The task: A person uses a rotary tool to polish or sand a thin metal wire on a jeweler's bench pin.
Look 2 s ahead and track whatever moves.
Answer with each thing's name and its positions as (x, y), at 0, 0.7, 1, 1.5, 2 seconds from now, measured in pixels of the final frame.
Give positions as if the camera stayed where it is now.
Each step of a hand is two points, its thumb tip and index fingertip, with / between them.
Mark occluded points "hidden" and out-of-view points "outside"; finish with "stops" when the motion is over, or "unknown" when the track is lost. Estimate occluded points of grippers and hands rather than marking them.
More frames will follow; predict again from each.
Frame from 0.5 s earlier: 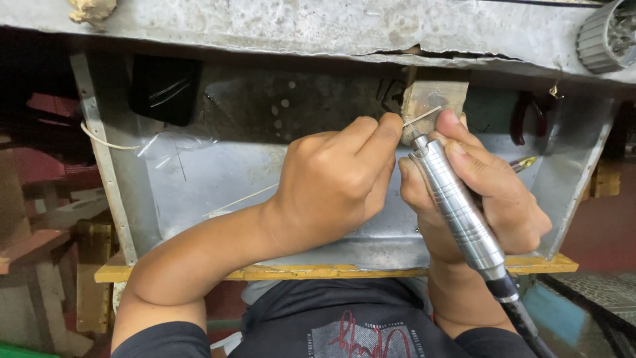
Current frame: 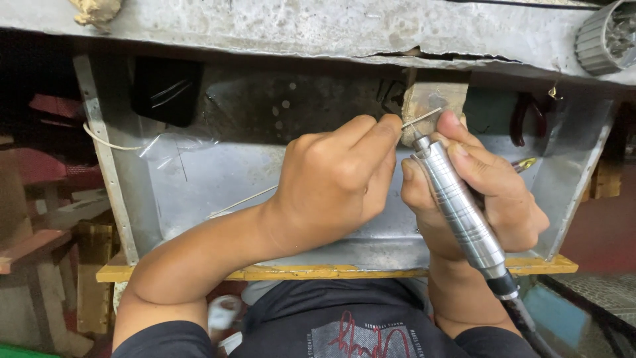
right hand: (408, 158)/(455, 157) (409, 145)/(453, 157) (410, 153)/(455, 156) (407, 144)/(452, 156) (408, 150)/(453, 156)

